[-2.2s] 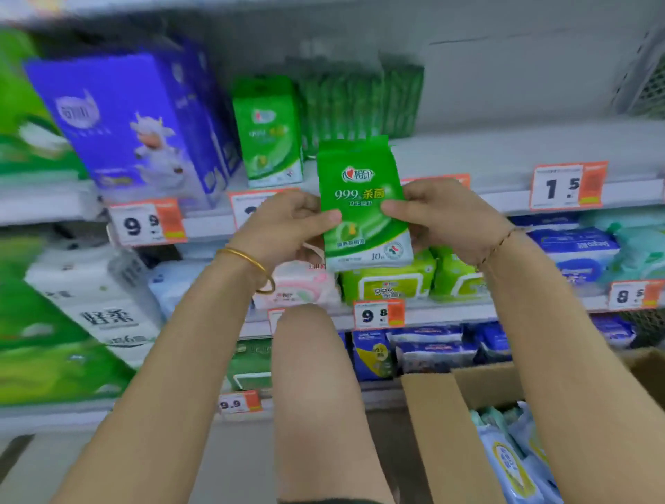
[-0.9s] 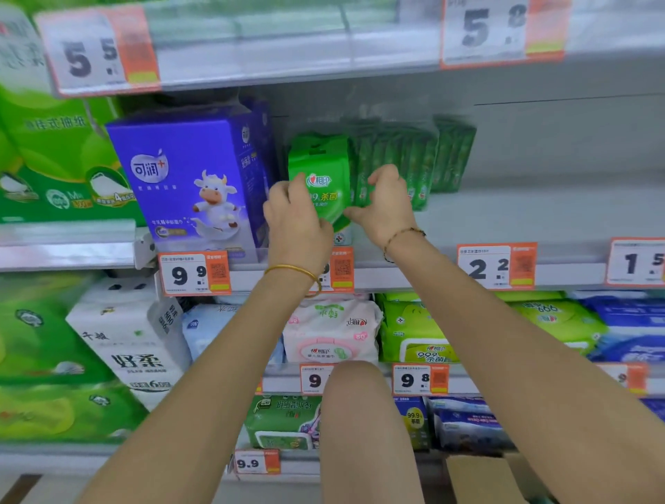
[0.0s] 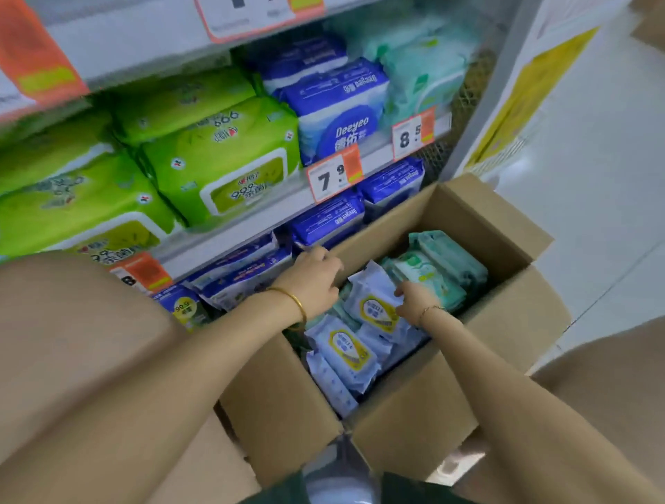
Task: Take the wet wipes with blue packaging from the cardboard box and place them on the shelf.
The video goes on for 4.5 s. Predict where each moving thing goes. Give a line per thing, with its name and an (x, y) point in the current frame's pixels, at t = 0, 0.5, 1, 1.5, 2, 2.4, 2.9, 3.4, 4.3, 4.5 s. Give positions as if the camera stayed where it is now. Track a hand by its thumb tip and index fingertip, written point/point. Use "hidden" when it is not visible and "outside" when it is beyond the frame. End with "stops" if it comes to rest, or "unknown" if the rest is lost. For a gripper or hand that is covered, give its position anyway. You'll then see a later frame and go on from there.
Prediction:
light blue wipes pack with yellow label: (376, 304) (373, 305) (373, 304) (373, 307) (361, 293) (348, 286) (342, 233) (350, 151) outside outside
left hand: (333, 285)/(337, 266) (330, 290)/(331, 275) (329, 289)/(331, 275) (331, 289)/(331, 275) (330, 289)/(325, 273) (350, 298)/(341, 288) (346, 262)/(337, 222) (302, 175)/(323, 106) outside outside
right hand: (403, 303)/(398, 289) (397, 322)/(395, 298) (397, 318)/(399, 300) (388, 321)/(397, 313) (371, 297)/(379, 295) (358, 328)/(343, 308) (384, 205)/(371, 183) (399, 119)/(394, 111) outside outside

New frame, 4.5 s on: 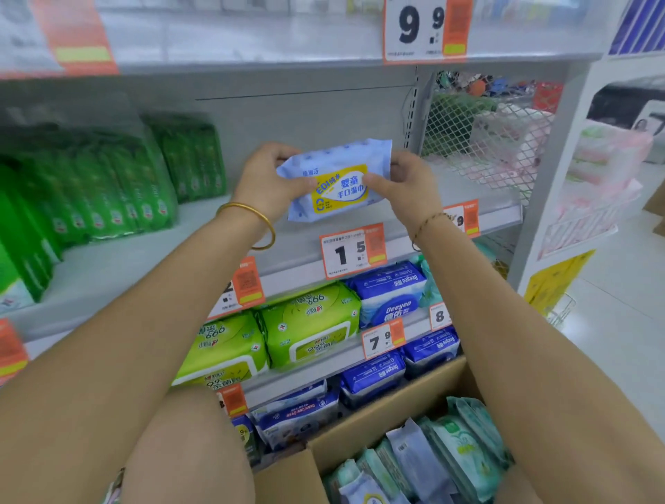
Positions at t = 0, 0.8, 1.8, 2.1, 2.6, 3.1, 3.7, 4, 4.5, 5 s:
light blue wipes pack with yellow label: (337, 182) (347, 209) stops
light blue wipes pack with yellow label: (419, 460) (419, 460) (419, 460) (419, 460) (400, 452) (411, 439) (383, 404) (371, 347) (303, 131) (325, 186)
left hand: (311, 181)/(298, 156) (324, 206)/(315, 183) (404, 409)/(413, 390) (394, 421)/(402, 406) (382, 428)/(388, 413) (416, 465)/(405, 418) (368, 409)/(374, 398) (353, 352)/(361, 337) (290, 138)/(284, 123) (314, 188)/(320, 183)
right hand: (359, 178)/(370, 168) (384, 197)/(374, 170) (461, 382)/(448, 368) (423, 453)/(421, 430) (410, 447)/(419, 426) (410, 414)/(432, 422) (409, 381)/(400, 376) (393, 338)/(394, 314) (380, 177)/(375, 140) (367, 204)/(362, 167)

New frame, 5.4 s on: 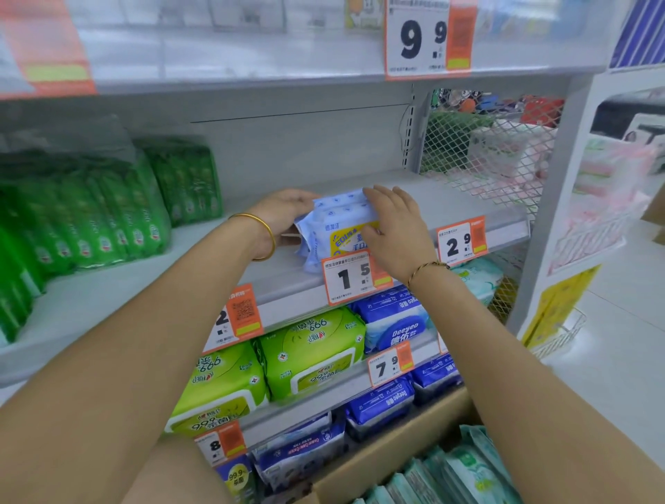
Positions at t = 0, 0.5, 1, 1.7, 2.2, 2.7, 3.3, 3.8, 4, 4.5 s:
light blue wipes pack with yellow label: outside outside outside (386, 497) (378, 347) (304, 148) (329, 194) (303, 203) stops
left hand: (311, 211)/(323, 205) (378, 397)/(398, 391) (375, 465)/(377, 463) (378, 471)/(362, 454) (358, 352)/(345, 324) (285, 153)/(268, 132) (307, 199)/(317, 197) (397, 391)/(416, 366) (391, 483)/(403, 469) (370, 480)/(375, 460)
right hand: (370, 225)/(369, 185) (433, 407)/(425, 384) outside (395, 494)/(391, 485) (417, 365)/(395, 341) (352, 221)/(353, 198) (350, 227)/(348, 200) (435, 354)/(427, 330) (400, 491)/(396, 480) outside

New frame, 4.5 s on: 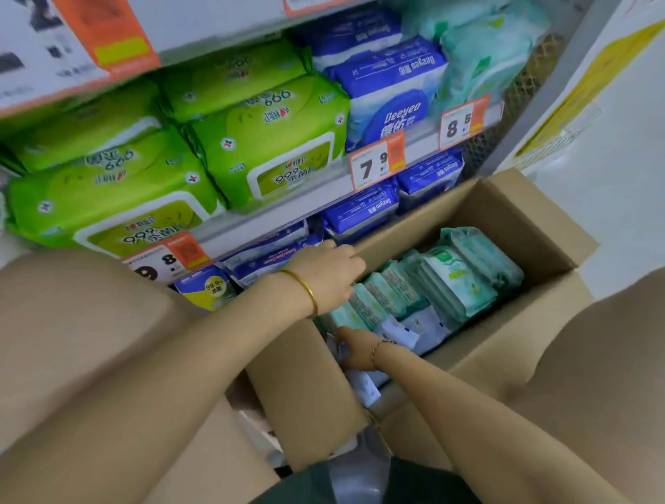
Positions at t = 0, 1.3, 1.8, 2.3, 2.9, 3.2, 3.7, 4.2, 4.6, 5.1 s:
light blue wipes pack with yellow label: (359, 380) (417, 245) hidden outside outside stops
light blue wipes pack with yellow label: (398, 334) (398, 334) (398, 334) (398, 334) (398, 334) (398, 334) (398, 334) (405, 342) (401, 238) (316, 157)
left hand: (353, 278)/(358, 260) (377, 225)/(382, 218) unknown
right hand: (336, 350)/(338, 338) (440, 162)/(441, 165) outside outside outside (508, 116)/(503, 83) (399, 339)/(396, 308) (407, 322)/(409, 308) (414, 204)/(413, 231) (359, 173)/(351, 162)

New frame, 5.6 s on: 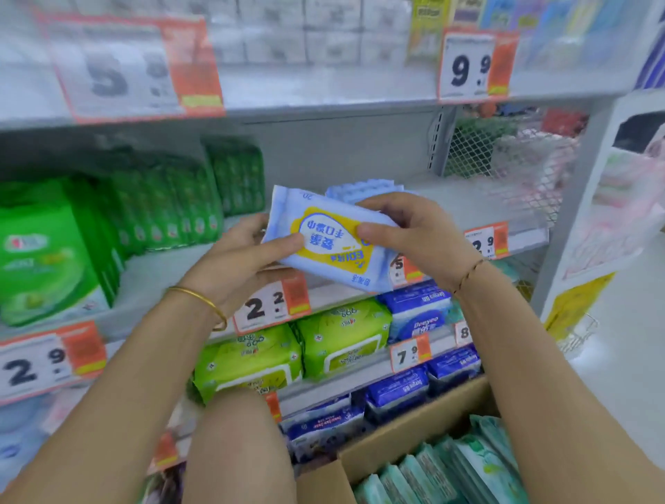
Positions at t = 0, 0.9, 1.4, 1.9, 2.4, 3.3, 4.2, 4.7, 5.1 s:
light blue wipes pack with yellow label: (332, 239) (327, 160) (356, 175) hidden hidden hidden hidden (349, 184) (349, 184)
light blue wipes pack with yellow label: outside outside outside outside outside (423, 501) (417, 389) (350, 251) (315, 155)
left hand: (307, 238)/(304, 225) (329, 169)/(317, 158) (341, 176)/(342, 171) (440, 435)/(452, 426) (407, 450)/(409, 445) outside/(411, 464) (400, 387)/(402, 372) (345, 257)/(334, 238) (303, 157)/(293, 139)
right hand: (357, 229)/(355, 209) (359, 190)/(361, 200) (356, 188)/(357, 197) (461, 397)/(453, 387) outside (420, 471)/(445, 463) (426, 389)/(420, 380) (377, 265)/(389, 231) (365, 195)/(370, 180)

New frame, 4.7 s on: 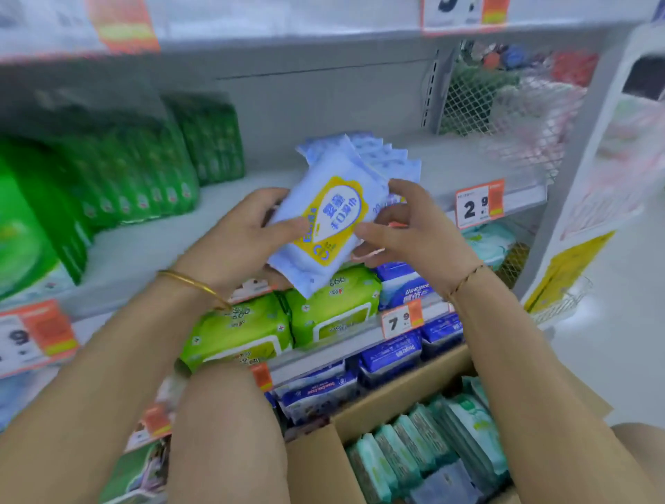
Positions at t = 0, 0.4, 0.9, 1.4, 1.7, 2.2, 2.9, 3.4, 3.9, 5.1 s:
light blue wipes pack with yellow label: (326, 216) (290, 102) (343, 122) (345, 92) stops
light blue wipes pack with yellow label: (447, 486) (447, 486) (447, 486) (447, 486) (447, 486) (447, 486) (454, 449) (452, 409) (421, 423) (310, 95)
left hand: (320, 223)/(309, 202) (276, 113)/(265, 93) (322, 136)/(332, 137) (356, 140)/(359, 131) (449, 397)/(458, 380) (408, 460)/(414, 444) (402, 463)/(407, 451) (426, 435)/(415, 403) (388, 377)/(392, 365) (305, 97)/(285, 96)
right hand: (357, 230)/(369, 192) (346, 154)/(352, 138) (340, 161)/(347, 154) (378, 157)/(381, 148) (458, 378)/(454, 366) (425, 493)/(447, 451) (445, 476)/(444, 471) (430, 388)/(429, 412) (404, 378)/(400, 382) (353, 150)/(359, 148)

